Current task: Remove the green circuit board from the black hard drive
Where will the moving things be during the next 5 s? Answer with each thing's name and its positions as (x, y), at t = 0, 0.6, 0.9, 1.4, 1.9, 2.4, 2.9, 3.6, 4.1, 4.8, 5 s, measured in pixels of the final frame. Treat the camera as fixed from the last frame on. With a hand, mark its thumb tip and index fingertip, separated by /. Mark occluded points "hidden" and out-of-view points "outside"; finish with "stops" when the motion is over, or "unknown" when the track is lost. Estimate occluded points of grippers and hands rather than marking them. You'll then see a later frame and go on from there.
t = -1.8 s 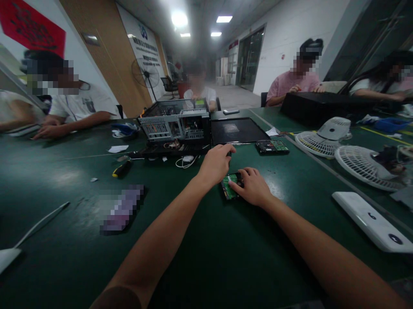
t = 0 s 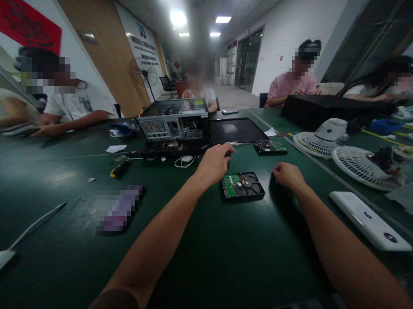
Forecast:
right hand: (276, 170)/(275, 172) (230, 180)/(228, 181) (230, 178)/(229, 178) (234, 179)/(238, 171) (233, 181)/(237, 172) (232, 181)/(237, 173) (235, 179)/(237, 174) stops

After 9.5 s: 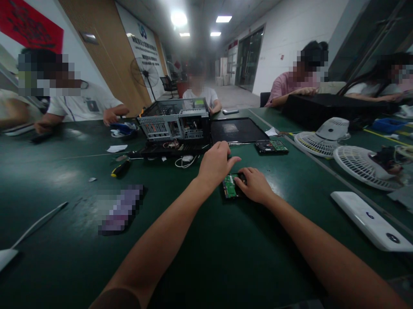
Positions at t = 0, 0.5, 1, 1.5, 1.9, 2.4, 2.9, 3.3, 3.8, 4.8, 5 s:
left hand: (238, 158)/(230, 155) (235, 155)/(232, 154) (234, 154)/(233, 154) (234, 155)/(232, 153) (230, 152)/(233, 153) (235, 156)/(231, 154) (234, 156)/(236, 153) (230, 155)/(235, 152) (236, 157)/(230, 154) stops

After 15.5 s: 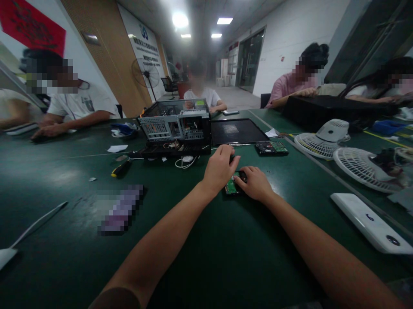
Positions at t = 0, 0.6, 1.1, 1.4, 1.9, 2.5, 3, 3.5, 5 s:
left hand: (236, 156)/(236, 154) (240, 157)/(240, 155) (231, 151)/(236, 151) (230, 149)/(231, 151) (228, 150)/(229, 152) (231, 150)/(232, 153) (231, 150)/(234, 154) (235, 149)/(235, 154) (231, 153)/(236, 154)

